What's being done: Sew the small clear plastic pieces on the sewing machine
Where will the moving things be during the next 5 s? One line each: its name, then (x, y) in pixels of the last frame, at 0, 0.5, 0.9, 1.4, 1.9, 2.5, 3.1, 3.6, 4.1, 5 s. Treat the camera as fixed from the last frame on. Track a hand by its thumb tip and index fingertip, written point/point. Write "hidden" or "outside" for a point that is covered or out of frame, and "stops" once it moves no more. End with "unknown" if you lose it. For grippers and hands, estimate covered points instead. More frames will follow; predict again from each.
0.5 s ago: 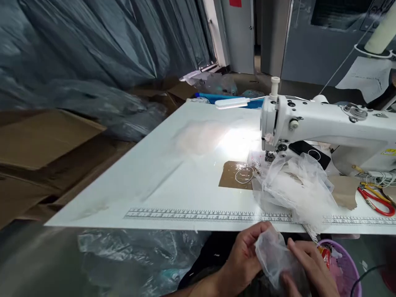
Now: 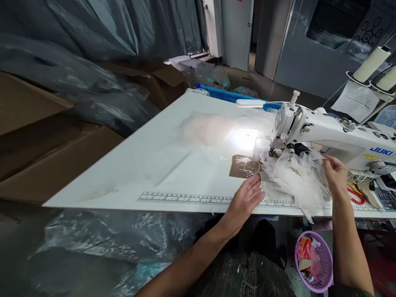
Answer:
bundle of white lace and tulle with brown paper: (296, 179) (290, 181) (293, 181) (290, 183) (290, 186) (288, 188) (273, 184) (267, 191) (264, 189) (258, 185)
left hand: (267, 192)/(259, 175) (284, 198)/(291, 174) (286, 181)/(288, 189) (282, 191)/(280, 190) (281, 193)/(284, 191) (283, 189)/(287, 180) (269, 209)/(273, 204) (281, 196)/(278, 186) unknown
right hand: (324, 158)/(320, 155) (290, 178)/(283, 179) (294, 185)/(294, 171) (286, 199)/(282, 185) (287, 203)/(291, 184) (286, 188)/(281, 182) (276, 195)/(275, 185) (269, 206)/(260, 191) (277, 188)/(277, 175) (274, 200)/(272, 198)

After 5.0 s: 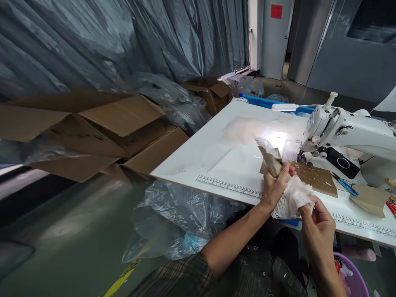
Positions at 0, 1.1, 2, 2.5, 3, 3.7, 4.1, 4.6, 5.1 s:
bundle of white lace and tulle with brown paper: (286, 183) (285, 174) (303, 177) (314, 179) (325, 185) (351, 220) (320, 233) (315, 221) (324, 211)
white rubber band: (343, 163) (344, 162) (328, 212) (319, 189) (324, 194) (352, 220) (329, 252) (320, 222) (323, 209)
left hand: (291, 160)/(291, 170) (298, 163)/(290, 172) unknown
right hand: (302, 200)/(299, 199) (345, 163)/(340, 160) (318, 217)/(332, 206) (316, 180)/(302, 172) (319, 187)/(308, 183) (358, 213)/(333, 211) (320, 252)/(302, 239) (312, 212)/(308, 206) (323, 201)/(319, 188)

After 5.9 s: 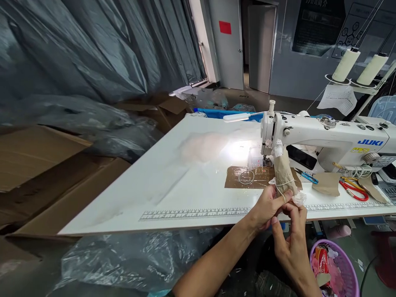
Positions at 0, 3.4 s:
right hand: (277, 218)/(279, 213) (283, 193)/(278, 186)

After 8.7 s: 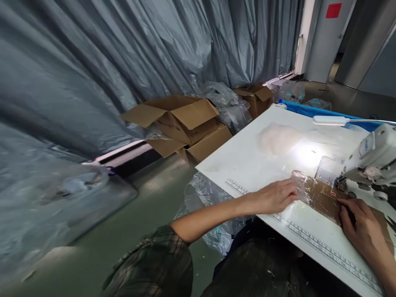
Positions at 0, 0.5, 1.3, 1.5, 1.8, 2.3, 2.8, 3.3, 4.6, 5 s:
small clear plastic piece: (303, 188) (327, 201) (324, 200) (318, 194) (329, 202) (317, 186) (326, 194) (330, 193) (328, 197) (327, 196)
left hand: (297, 198)/(295, 200) (321, 200)/(322, 204) (317, 188)/(318, 190) (310, 172)/(312, 168) (331, 202)/(335, 203) (330, 171)/(328, 168) (317, 200)/(317, 203) (329, 192)/(326, 195) (322, 201)/(319, 204) (324, 203)/(321, 205)
right hand: (341, 208)/(336, 201) (350, 204)/(342, 199) (335, 204)/(334, 211) (336, 201)/(337, 208) (339, 206)/(338, 213) (332, 193)/(333, 193) (334, 193)/(327, 187) (344, 196)/(334, 191) (339, 204)/(329, 194) (340, 204)/(329, 193)

